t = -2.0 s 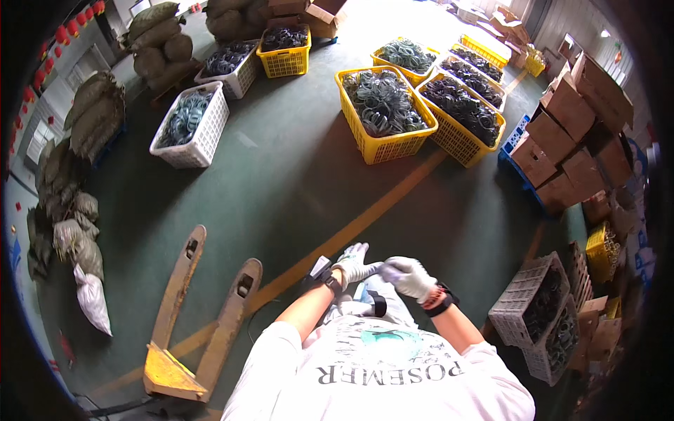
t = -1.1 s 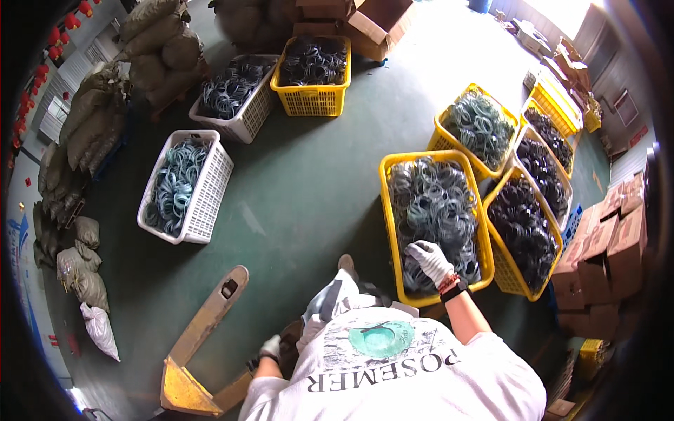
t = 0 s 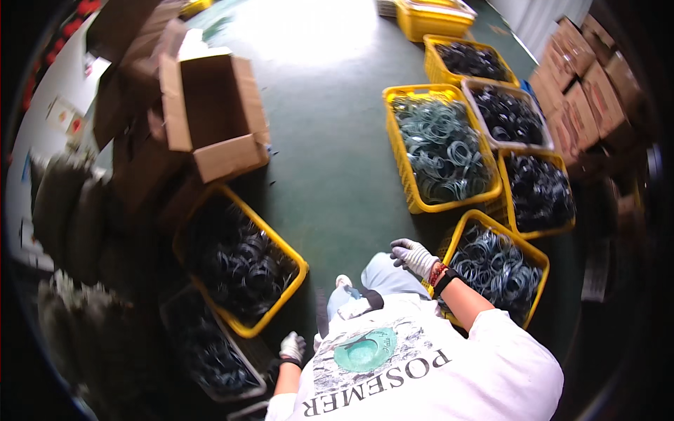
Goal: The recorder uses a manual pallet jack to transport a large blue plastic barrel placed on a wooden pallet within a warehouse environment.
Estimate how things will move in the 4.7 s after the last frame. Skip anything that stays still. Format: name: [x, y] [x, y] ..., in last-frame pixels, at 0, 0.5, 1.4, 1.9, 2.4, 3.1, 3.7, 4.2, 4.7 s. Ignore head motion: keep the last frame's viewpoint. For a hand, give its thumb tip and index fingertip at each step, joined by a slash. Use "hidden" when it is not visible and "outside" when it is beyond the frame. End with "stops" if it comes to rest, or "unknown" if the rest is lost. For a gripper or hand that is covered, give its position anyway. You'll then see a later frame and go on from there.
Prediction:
yellow basket of pale green rings: [440, 148] [440, 148] [423, 134] [386, 93] [374, 55] [377, 23] [378, 17] stops
left hand: [294, 331]/[300, 335] [303, 182]/[302, 184] [367, 145]/[365, 147] [333, 114]/[333, 120] [314, 70]/[314, 77] [275, 21]/[274, 25] [310, 6]/[309, 10] outside/[309, 2] outside
right hand: [395, 249]/[392, 246] [419, 235]/[419, 239] [438, 253]/[425, 268] [407, 186]/[396, 196] [371, 103]/[360, 113] [371, 57]/[369, 70] [350, 59]/[349, 69] [305, 34]/[301, 37] [323, 22]/[321, 24]

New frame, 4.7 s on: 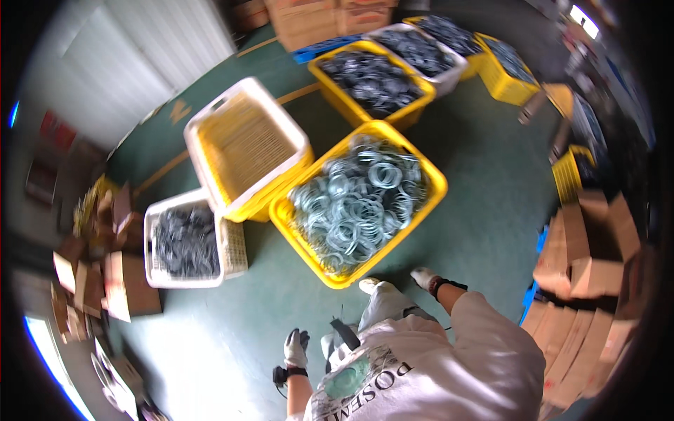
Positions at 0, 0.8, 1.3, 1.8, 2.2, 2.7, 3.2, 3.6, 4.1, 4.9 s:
left hand: [295, 332]/[297, 329] [280, 388]/[283, 388] [238, 328]/[236, 325] [202, 229]/[203, 227] [200, 187]/[203, 190] [213, 198]/[211, 201] [273, 178]/[284, 168] [307, 202]/[311, 197] [266, 307]/[274, 305] [243, 342]/[260, 341]
right hand: [412, 276]/[413, 279] [364, 285]/[365, 287] [311, 244]/[312, 248] [334, 296]/[335, 295] [261, 289]/[265, 290] [261, 307]/[258, 304] [224, 295]/[223, 291] [199, 256]/[203, 253] [182, 298]/[185, 296] [177, 301]/[179, 299]

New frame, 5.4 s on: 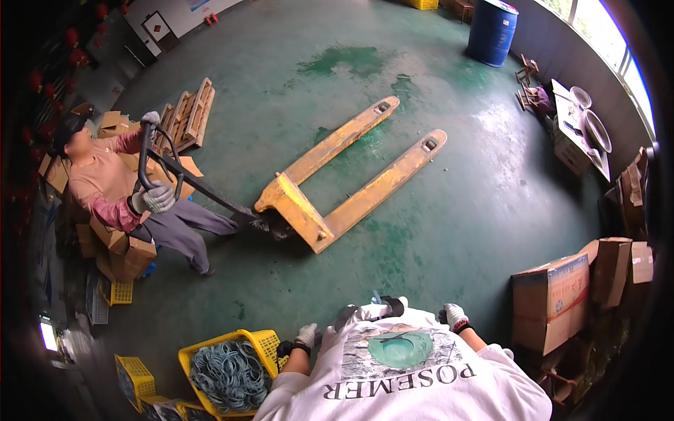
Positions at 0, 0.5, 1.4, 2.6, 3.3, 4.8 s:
left hand: [317, 321]/[317, 322] [322, 299]/[320, 298] [320, 303]/[319, 303] [308, 282]/[307, 281] [302, 299]/[302, 300] [322, 325]/[323, 327]
right hand: [445, 304]/[443, 305] [439, 307]/[436, 309] [438, 309]/[435, 311] [435, 287]/[430, 290] [442, 299]/[439, 302] [436, 251]/[436, 254]

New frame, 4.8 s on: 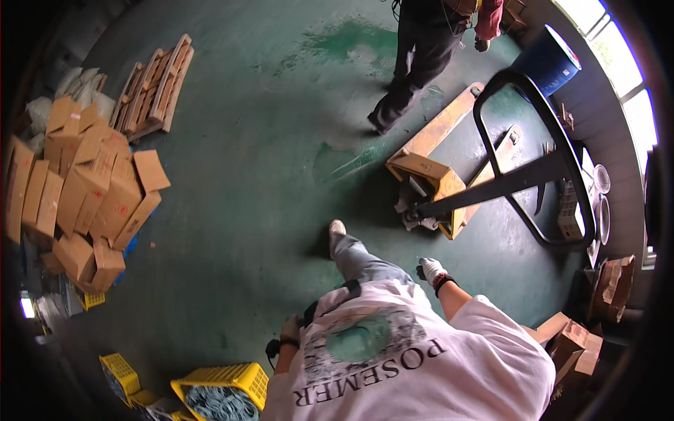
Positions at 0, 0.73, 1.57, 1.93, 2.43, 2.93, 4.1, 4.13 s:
yellow manual pallet jack: [434, 181] [434, 181] [434, 181] [434, 149] [444, 134] [446, 138] [433, 136] [434, 135]
left hand: [301, 317]/[301, 318] [263, 163]/[263, 156] [392, 131]/[397, 106] [416, 86]/[421, 52] [451, 45]/[459, 31] [435, 79]/[440, 60] [396, 60]/[399, 38] [399, 58]/[402, 36]
right hand: [420, 258]/[419, 260] [408, 243]/[423, 248] [515, 299]/[524, 305] [545, 213]/[554, 216] [537, 174]/[547, 178] [542, 158]/[551, 155] [525, 169]/[533, 173] [524, 169]/[532, 173]

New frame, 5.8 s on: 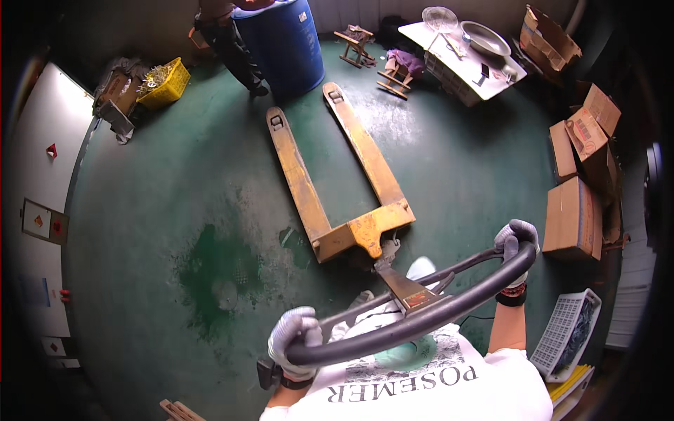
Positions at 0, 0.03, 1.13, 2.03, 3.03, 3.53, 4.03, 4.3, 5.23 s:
yellow manual pallet jack: [361, 222] [362, 223] [395, 237] [393, 241] [392, 246] [390, 244] [393, 240] stops
left hand: [310, 329]/[294, 314] [313, 332]/[302, 321] [291, 344]/[265, 336] [301, 335]/[272, 329] [306, 330]/[278, 322] [305, 329]/[277, 322] [302, 330]/[273, 322] stops
right hand: [509, 236]/[514, 222] [507, 233]/[512, 219] [475, 255]/[488, 236] [480, 239]/[492, 222] [479, 234]/[490, 219] stops

